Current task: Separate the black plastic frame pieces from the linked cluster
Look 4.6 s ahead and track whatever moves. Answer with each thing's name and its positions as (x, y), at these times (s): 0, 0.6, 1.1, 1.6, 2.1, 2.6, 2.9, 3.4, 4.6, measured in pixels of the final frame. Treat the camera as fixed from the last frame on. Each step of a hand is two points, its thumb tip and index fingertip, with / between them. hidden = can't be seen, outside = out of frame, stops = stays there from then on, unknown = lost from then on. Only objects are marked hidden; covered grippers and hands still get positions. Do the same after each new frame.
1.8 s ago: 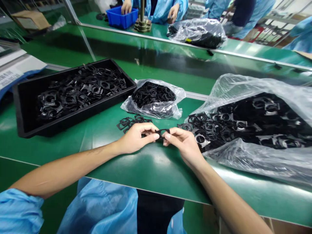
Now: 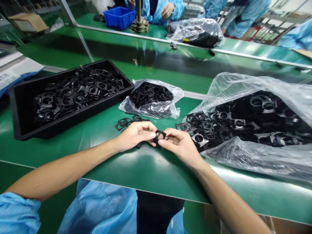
right hand: (157, 141)/(161, 141) (155, 144)/(163, 143) (156, 144)/(160, 141) (154, 142)/(160, 143) (154, 142)/(159, 147) (158, 137)/(160, 142) (159, 135)/(159, 139) (158, 135)/(160, 135) (160, 136)/(161, 140)

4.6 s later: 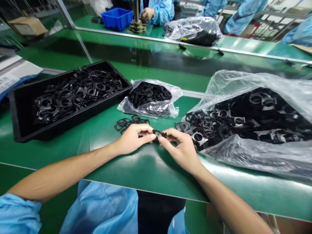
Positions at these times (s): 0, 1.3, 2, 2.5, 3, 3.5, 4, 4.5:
left hand: (156, 136)/(153, 140) (157, 135)/(155, 136) (157, 136)/(155, 138) (157, 136)/(155, 137) (158, 133)/(156, 132) stops

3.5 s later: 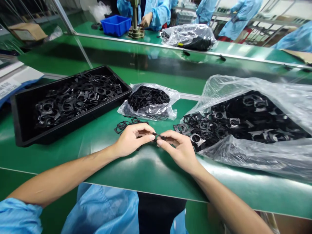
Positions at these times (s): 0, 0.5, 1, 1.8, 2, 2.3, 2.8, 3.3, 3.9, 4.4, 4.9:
left hand: (156, 136)/(155, 135) (158, 137)/(154, 135) (158, 136)/(154, 134) (157, 135)/(153, 133) (156, 134)/(155, 131) (157, 133)/(152, 134) (157, 135)/(152, 136) (158, 136)/(154, 141) (156, 139)/(155, 138) (158, 144)/(157, 144) (157, 138)/(155, 137)
right hand: (155, 139)/(156, 140) (158, 139)/(156, 140) (159, 135)/(158, 138) (160, 135)/(160, 132) (158, 135)/(159, 132) (159, 133)/(159, 131) (158, 134)/(160, 143) (158, 136)/(163, 145) (158, 136)/(164, 144) (158, 138)/(158, 137) (159, 136)/(160, 136)

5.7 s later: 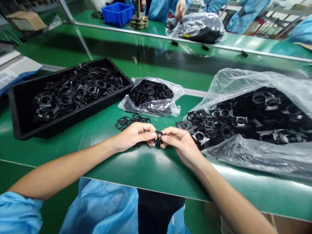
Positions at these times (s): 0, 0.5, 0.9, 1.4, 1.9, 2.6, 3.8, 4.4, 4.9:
left hand: (159, 134)/(157, 138) (160, 135)/(157, 139) (162, 135)/(156, 140) (162, 144)/(154, 144) (161, 145)/(152, 146) (161, 144)/(152, 145) (161, 145)/(153, 146) (159, 130)/(157, 130) (156, 133)/(156, 130)
right hand: (159, 136)/(161, 136) (158, 137)/(160, 136) (158, 136)/(160, 136) (157, 139)/(157, 137) (157, 140)/(156, 139) (158, 141)/(157, 138) (158, 140)/(157, 138) (159, 134)/(158, 134) (163, 133)/(157, 131)

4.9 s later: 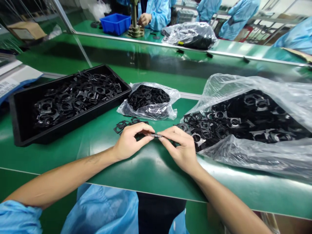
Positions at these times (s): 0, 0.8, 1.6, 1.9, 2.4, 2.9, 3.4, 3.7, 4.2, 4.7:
left hand: (154, 135)/(154, 133) (154, 137)/(154, 138) (155, 146)/(156, 144) (154, 142)/(155, 142) (154, 143)/(156, 143) (152, 135)/(153, 136) (154, 133)/(153, 135) (155, 134)/(154, 135) stops

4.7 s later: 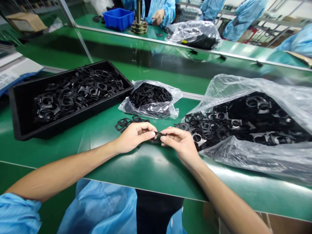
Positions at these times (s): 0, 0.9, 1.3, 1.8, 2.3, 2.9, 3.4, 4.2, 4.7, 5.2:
left hand: (158, 133)/(157, 135) (158, 134)/(156, 136) (157, 134)/(156, 136) (157, 134)/(156, 138) (158, 134)/(157, 132) (157, 134)/(157, 131) (156, 133)/(157, 131) (156, 135)/(157, 134) (159, 134)/(157, 135) (158, 140)/(157, 136)

